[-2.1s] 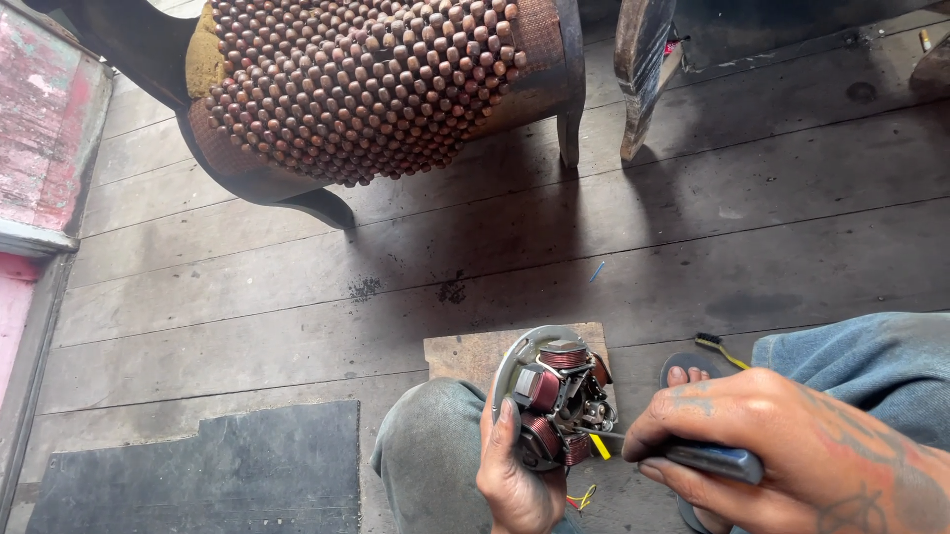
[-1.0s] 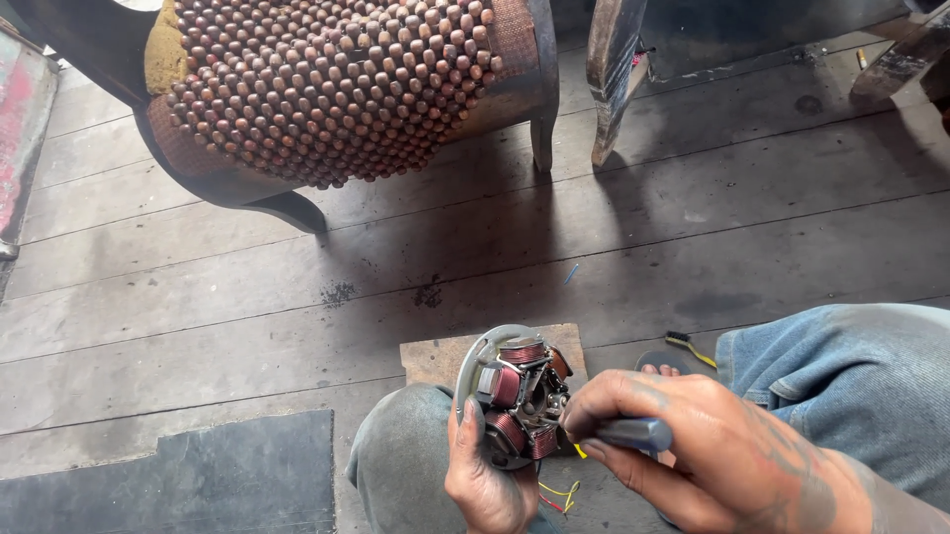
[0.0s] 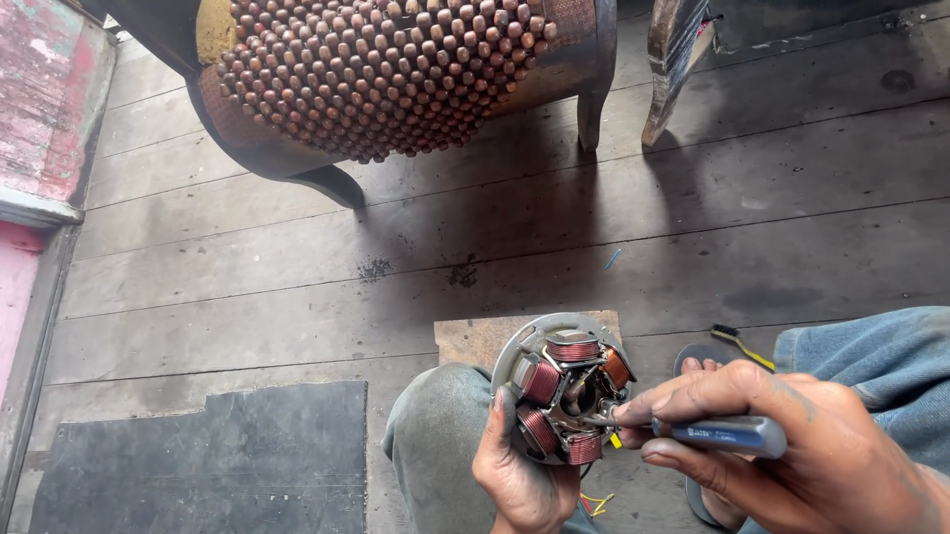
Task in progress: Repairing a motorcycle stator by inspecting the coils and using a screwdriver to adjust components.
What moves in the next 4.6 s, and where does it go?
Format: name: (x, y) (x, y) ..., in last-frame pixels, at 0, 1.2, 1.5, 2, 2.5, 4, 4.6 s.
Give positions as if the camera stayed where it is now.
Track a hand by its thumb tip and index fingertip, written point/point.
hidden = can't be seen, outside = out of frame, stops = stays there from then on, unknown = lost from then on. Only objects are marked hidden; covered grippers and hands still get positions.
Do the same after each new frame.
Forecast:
round motorcycle stator with copper coils: (561, 390) (568, 391) (579, 396) (562, 389) (558, 387) (580, 406) (591, 395)
blue-handled screwdriver: (683, 430) (677, 456) (675, 454) (688, 458) (685, 459) (809, 476) (741, 433)
left hand: (498, 391)/(551, 353) (512, 400)/(539, 364) (517, 399)/(559, 364) (499, 387)/(557, 348) (495, 385)/(545, 347) (501, 395)/(557, 366) (525, 377)/(582, 349)
right hand: (668, 467)/(663, 415) (640, 483)/(668, 452) (634, 485)/(631, 439) (629, 485)/(664, 458) (643, 482)/(625, 456) (758, 504)/(737, 483) (683, 454)/(676, 435)

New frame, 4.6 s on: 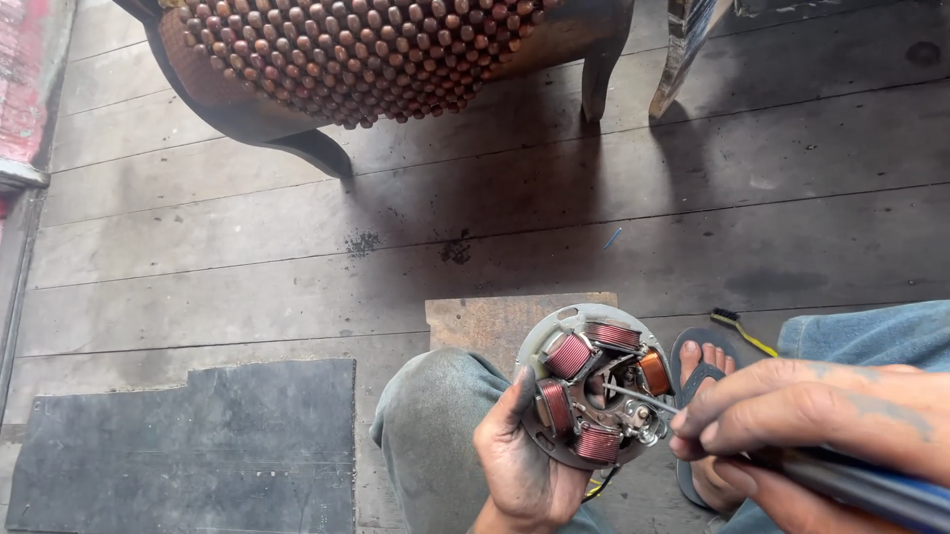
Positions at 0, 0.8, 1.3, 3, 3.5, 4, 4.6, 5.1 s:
round motorcycle stator with copper coils: (594, 387) (581, 388) (574, 381) outside (537, 511) outside (500, 386) (514, 394)
blue-handled screwdriver: (779, 452) (711, 433) (699, 443) outside outside outside (581, 381) (612, 327)
left hand: (523, 367)/(586, 338) (524, 377)/(573, 352) (517, 368)/(567, 334) (465, 533)/(502, 493) (507, 495)/(552, 484) outside/(419, 489) (449, 323)/(524, 325) (458, 324)/(543, 320)
right hand: (709, 473)/(702, 451) (664, 443)/(657, 399) (670, 464)/(637, 426) outside outside unknown

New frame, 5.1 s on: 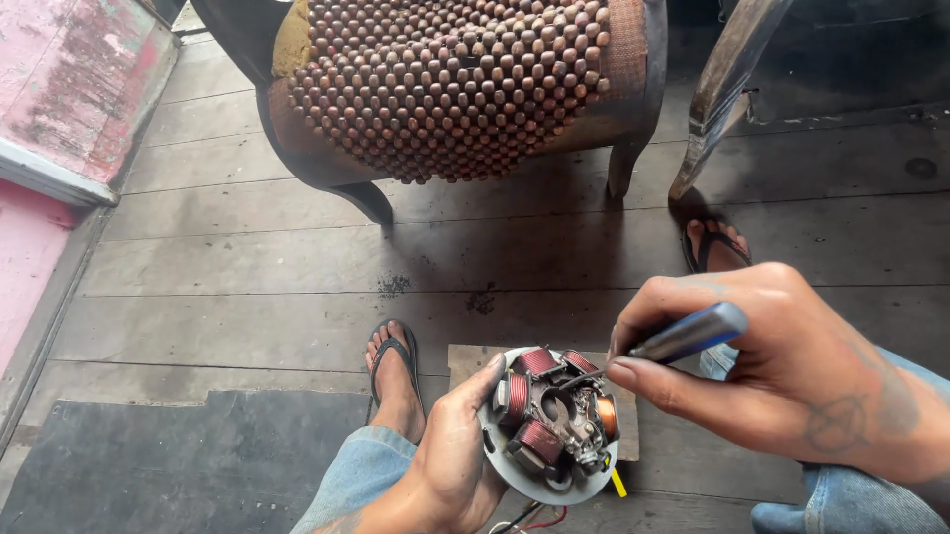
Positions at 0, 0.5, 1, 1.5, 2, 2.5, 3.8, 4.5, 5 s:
blue-handled screwdriver: (647, 353) (621, 353) (606, 360) (608, 377) (613, 380) (645, 396) (648, 359) (693, 352) (688, 427)
left hand: (504, 354)/(577, 360) (520, 350)/(582, 364) (507, 351)/(566, 350) (506, 350)/(550, 361) (510, 355)/(551, 358) (509, 356)/(558, 354) (515, 357)/(575, 355) (512, 367)/(549, 355) (505, 378)/(531, 345)
right hand: (615, 373)/(627, 367) (583, 369)/(607, 367) (573, 380)/(606, 372) (581, 391)/(592, 380) (586, 397)/(596, 384) (621, 410)/(609, 418) (605, 377)/(632, 390) (644, 363)/(663, 371) (644, 450)/(641, 418)

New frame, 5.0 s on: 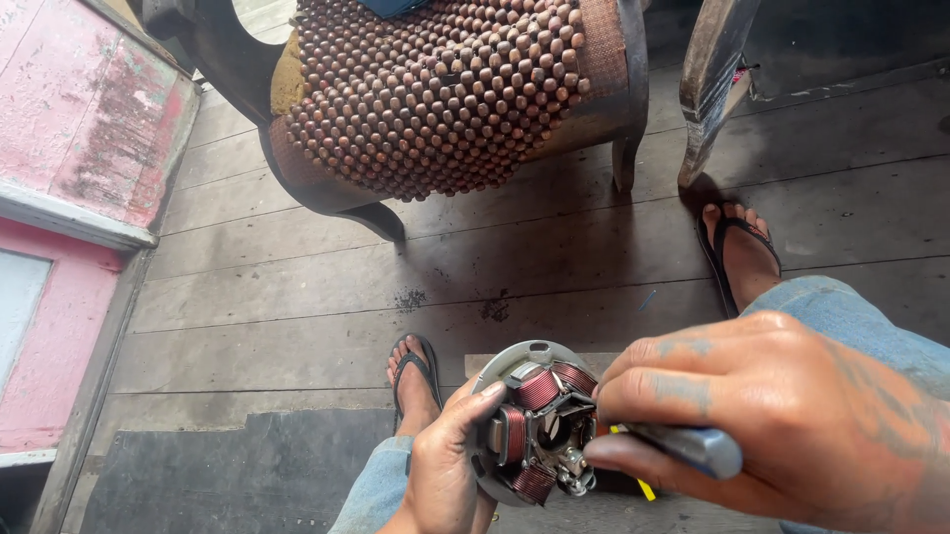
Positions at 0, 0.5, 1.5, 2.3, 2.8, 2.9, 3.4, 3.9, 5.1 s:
blue-handled screwdriver: (646, 430) (650, 436) hidden (658, 451) (662, 457) (661, 450) (666, 457) stops
left hand: (496, 386)/(525, 351) (490, 384)/(474, 348) (483, 382)/(416, 338) (482, 383)/(414, 340) (483, 387)/(409, 341) (485, 388)/(414, 337) (490, 395)/(505, 345) (491, 400)/(506, 347) (487, 396)/(481, 342)
right hand: (600, 455)/(601, 423) (603, 463)/(595, 444) unknown

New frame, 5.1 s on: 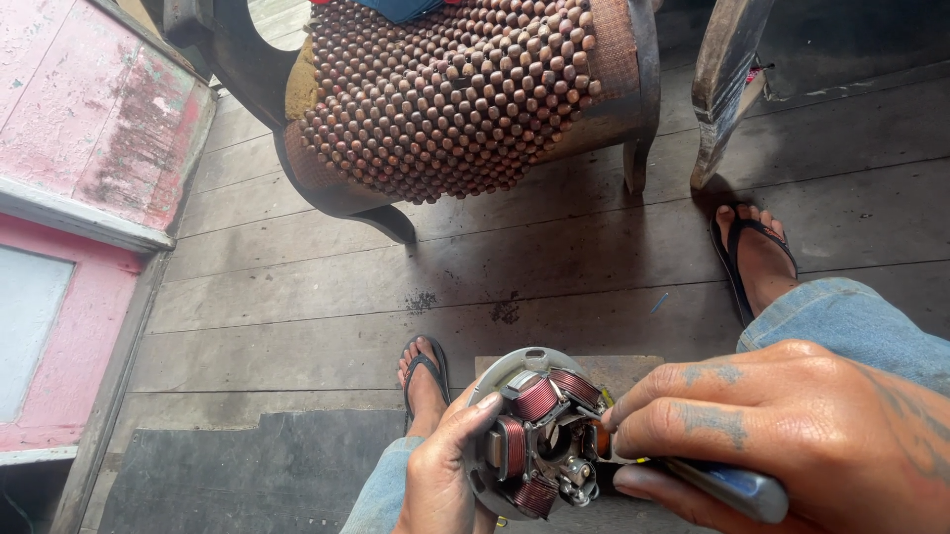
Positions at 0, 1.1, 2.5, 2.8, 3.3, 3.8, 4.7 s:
blue-handled screwdriver: (678, 463) (660, 466) (654, 443) (655, 432) (654, 438) (651, 438) (645, 450)
left hand: (495, 397)/(490, 344) (496, 395)/(501, 343) (514, 374)/(513, 322) (503, 386)/(490, 334) (491, 390)/(473, 339) (493, 392)/(514, 351) (496, 386)/(467, 331)
right hand: (625, 484)/(618, 458) (610, 475)/(600, 443) (621, 449)/(606, 420) (624, 454)/(602, 424) (619, 461)/(596, 430) (612, 473)/(588, 437) (605, 469)/(594, 447)

